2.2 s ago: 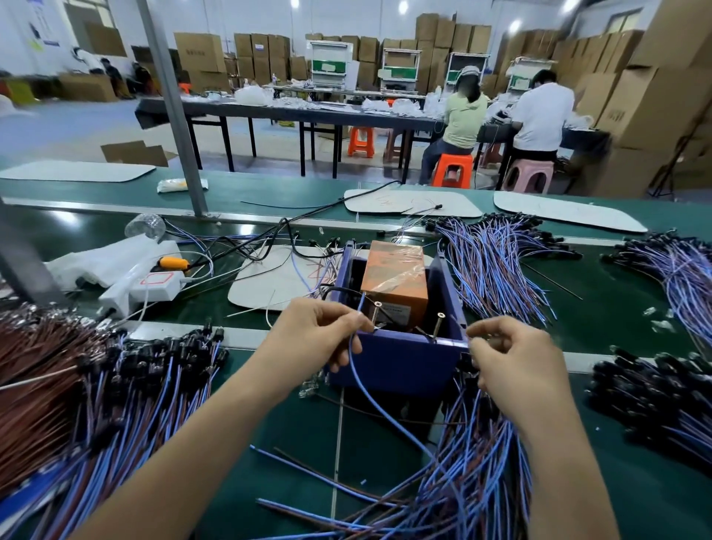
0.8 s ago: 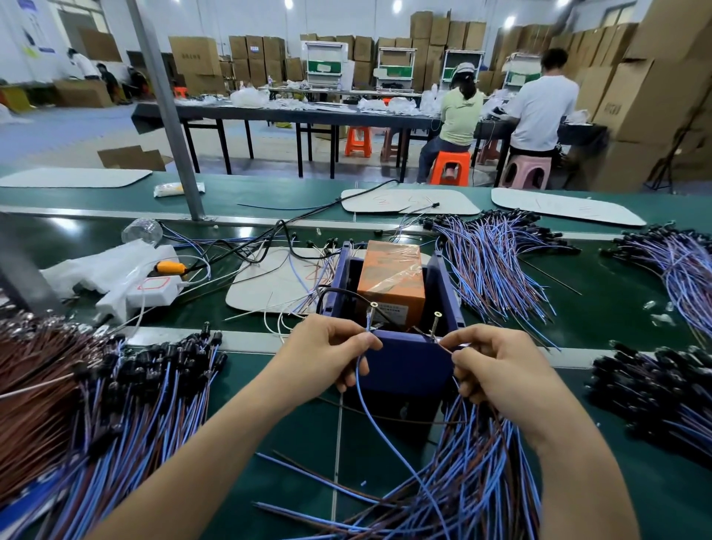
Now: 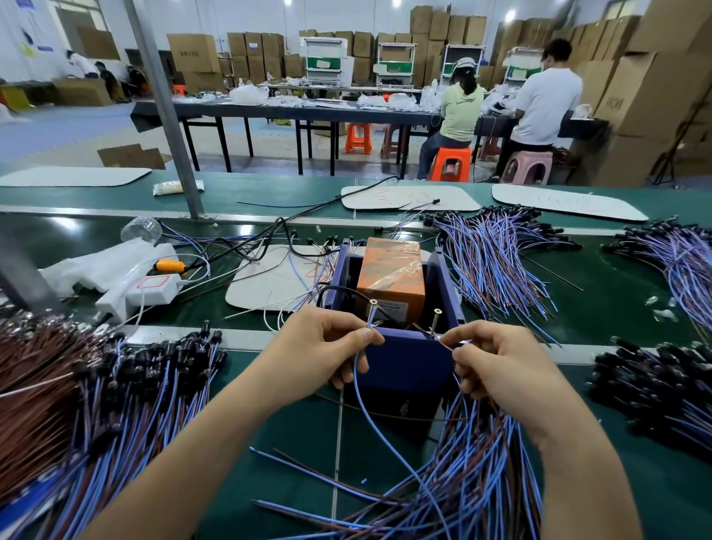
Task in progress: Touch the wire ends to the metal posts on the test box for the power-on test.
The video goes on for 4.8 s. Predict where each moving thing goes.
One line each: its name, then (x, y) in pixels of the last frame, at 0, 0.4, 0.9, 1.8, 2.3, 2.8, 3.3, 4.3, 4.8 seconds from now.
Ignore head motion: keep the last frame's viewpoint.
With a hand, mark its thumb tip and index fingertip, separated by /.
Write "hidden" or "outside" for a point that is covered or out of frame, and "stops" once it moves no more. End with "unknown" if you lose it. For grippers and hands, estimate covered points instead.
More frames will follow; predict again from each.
blue and brown wire pair with black lamp socket: (395, 451) (392, 453) (391, 455) (414, 438) (372, 307) hidden hidden hidden hidden
blue and brown wire pair with black lamp socket: hidden hidden hidden hidden hidden hidden hidden (388, 313) (363, 388)
left hand: (369, 331)/(383, 344) (363, 328)/(378, 345) (367, 333)/(379, 348) (395, 332)/(409, 318) unknown
right hand: (457, 352)/(436, 345) (456, 352)/(435, 345) (455, 356)/(432, 348) (387, 341)/(388, 342) (457, 376)/(451, 380) (522, 398)/(484, 394) (449, 384)/(433, 384) (412, 371)/(382, 362) (386, 418)/(362, 425)

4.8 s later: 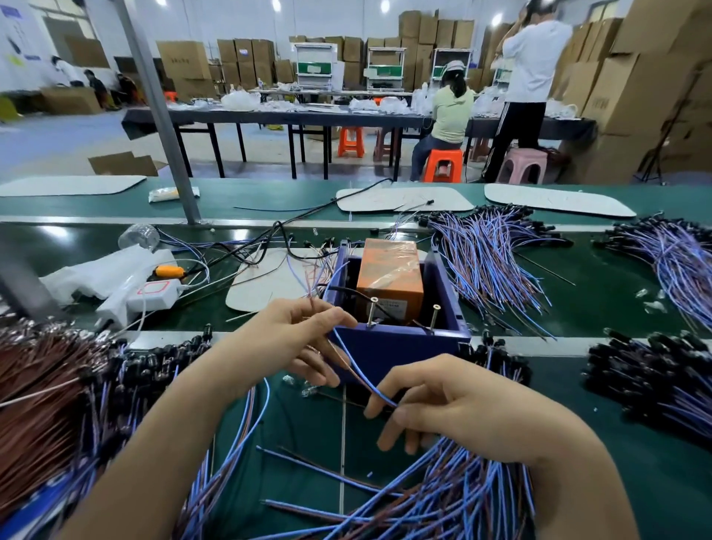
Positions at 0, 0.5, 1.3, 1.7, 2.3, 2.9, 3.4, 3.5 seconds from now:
blue and brown wire pair with black lamp socket: (367, 382) (364, 381) (370, 454) (390, 459) (461, 450) (470, 453) stops
left hand: (345, 309)/(355, 324) (287, 257)/(273, 220) (397, 359)/(413, 346) (394, 342)/(390, 353) (359, 331)/(364, 352) (354, 333)/(358, 353) (355, 321)/(357, 342) (355, 319)/(356, 341)
right hand: (390, 410)/(367, 417) (411, 455)/(391, 462) (403, 352)/(402, 351) (398, 375)/(399, 384) (435, 340)/(427, 364) stops

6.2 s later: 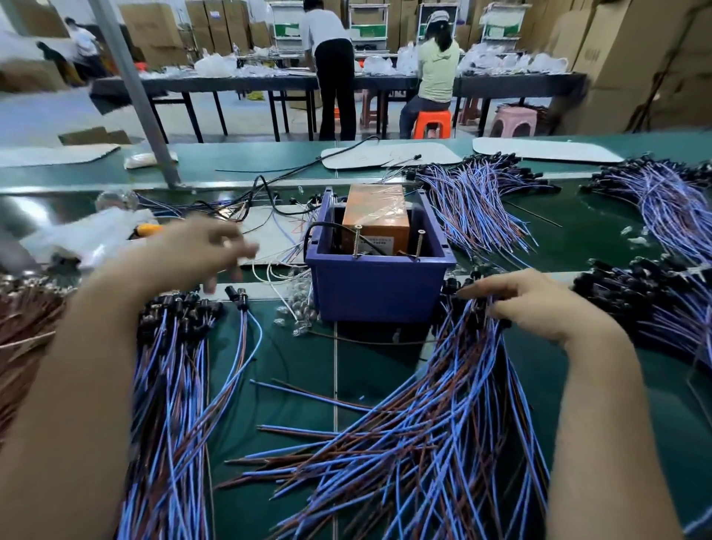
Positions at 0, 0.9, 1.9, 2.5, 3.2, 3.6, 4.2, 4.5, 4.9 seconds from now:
blue and brown wire pair with black lamp socket: hidden (261, 362) (452, 347) (440, 317) (319, 386) (303, 392) stops
left hand: (251, 255)/(245, 265) (370, 238)/(365, 211) (377, 258)/(395, 248) (363, 240)/(376, 246) (347, 264)/(356, 287) (335, 262)/(344, 282) (327, 254)/(335, 274) (337, 256)/(343, 277) (342, 260)/(348, 279)
right hand: (492, 313)/(452, 294) (350, 196)/(309, 257) (424, 229)/(414, 255) (373, 251)/(366, 263) (462, 270)/(463, 289) (429, 265)/(429, 285) (427, 261)/(424, 281) stops

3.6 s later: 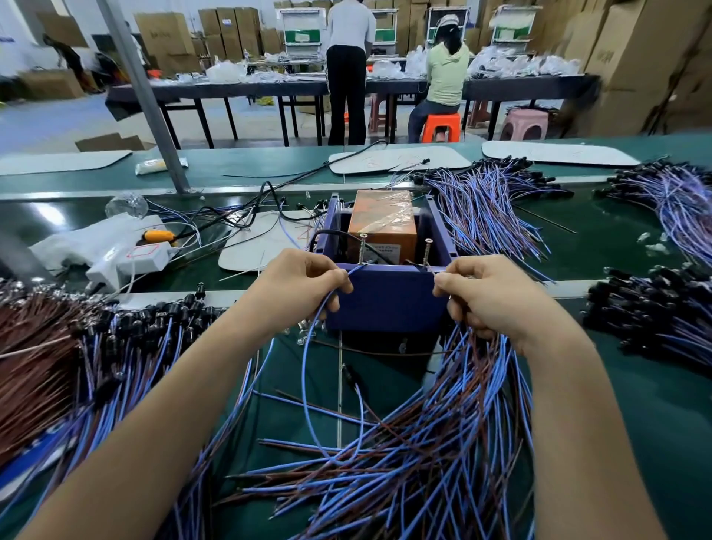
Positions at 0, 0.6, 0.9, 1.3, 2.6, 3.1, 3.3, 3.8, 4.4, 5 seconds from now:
blue and brown wire pair with black lamp socket: (306, 405) (300, 400) (302, 401) (302, 402) (344, 361) (319, 193) (316, 209) hidden hidden hidden
blue and brown wire pair with black lamp socket: hidden hidden hidden hidden hidden (241, 385) (241, 385) (295, 402) (372, 425) (370, 338)
left hand: (340, 271)/(349, 292) (332, 263)/(340, 284) (342, 265)/(349, 286) (347, 270)/(353, 289) (369, 251)/(372, 260) unknown
right hand: (436, 275)/(437, 296) (434, 271)/(432, 292) (433, 271)/(427, 286) (436, 276)/(429, 287) (365, 263)/(366, 281) (394, 313)/(392, 325) (461, 289)/(456, 300) (451, 364)/(421, 352) (341, 335)/(318, 363) (519, 225)/(485, 241)

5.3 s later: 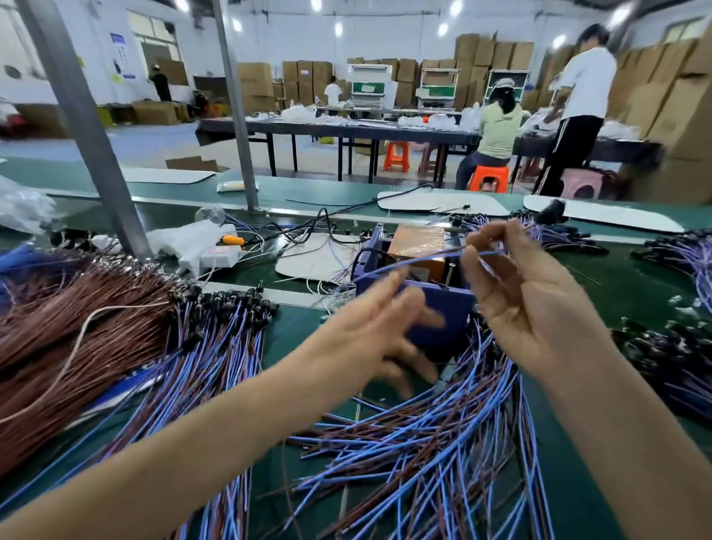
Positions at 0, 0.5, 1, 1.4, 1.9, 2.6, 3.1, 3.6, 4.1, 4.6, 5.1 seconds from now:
blue and brown wire pair with black lamp socket: (417, 259) (435, 287) (459, 359) (454, 347) (442, 350) (453, 410) (441, 386) (435, 381) (435, 382) (431, 381) (438, 368)
left hand: (427, 281)/(438, 273) (356, 203)/(382, 205) (457, 320)/(469, 336) (430, 279)/(441, 272) (409, 274)/(410, 280) (398, 294)/(401, 304) (392, 280)/(395, 288) (392, 280)/(396, 287) (391, 283)/(394, 290) (393, 284)/(396, 291) (384, 275)/(387, 282)
right hand: (507, 223)/(490, 232) (490, 319)/(511, 354) (455, 225)/(428, 234) (441, 286)/(424, 253) (443, 299)/(447, 290) (467, 315)/(471, 312) (441, 291)/(440, 291) (454, 290)/(451, 287) stops

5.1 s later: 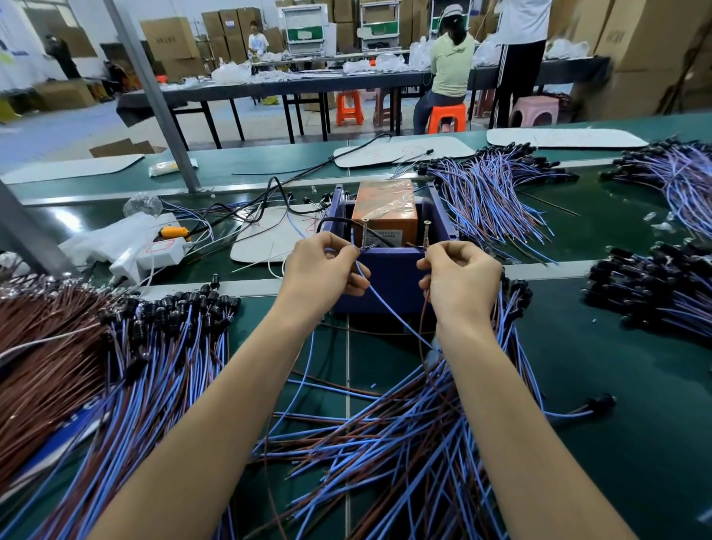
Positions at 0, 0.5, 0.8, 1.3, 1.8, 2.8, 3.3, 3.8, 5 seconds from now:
blue and brown wire pair with black lamp socket: (428, 345) (428, 348) (428, 347) (429, 351) (431, 349) (437, 365) (435, 223) hidden hidden
blue and brown wire pair with black lamp socket: (291, 401) (291, 401) (291, 401) (291, 401) (291, 401) (291, 401) (291, 401) (291, 401) (256, 364)
left hand: (351, 248)/(355, 255) (362, 247)/(360, 243) (359, 249)/(362, 242) (357, 252)/(361, 243) (351, 239)/(345, 230) (384, 249)/(389, 241) (276, 146)/(282, 145) (281, 223)/(287, 249) (302, 233)/(298, 243)
right hand: (431, 251)/(427, 250) (431, 251)/(426, 250) (430, 252)/(425, 250) (431, 252)/(425, 249) (433, 246)/(429, 244) (386, 252)/(383, 246) (467, 266)/(474, 272) (488, 303)/(453, 294) (363, 273)/(346, 281)

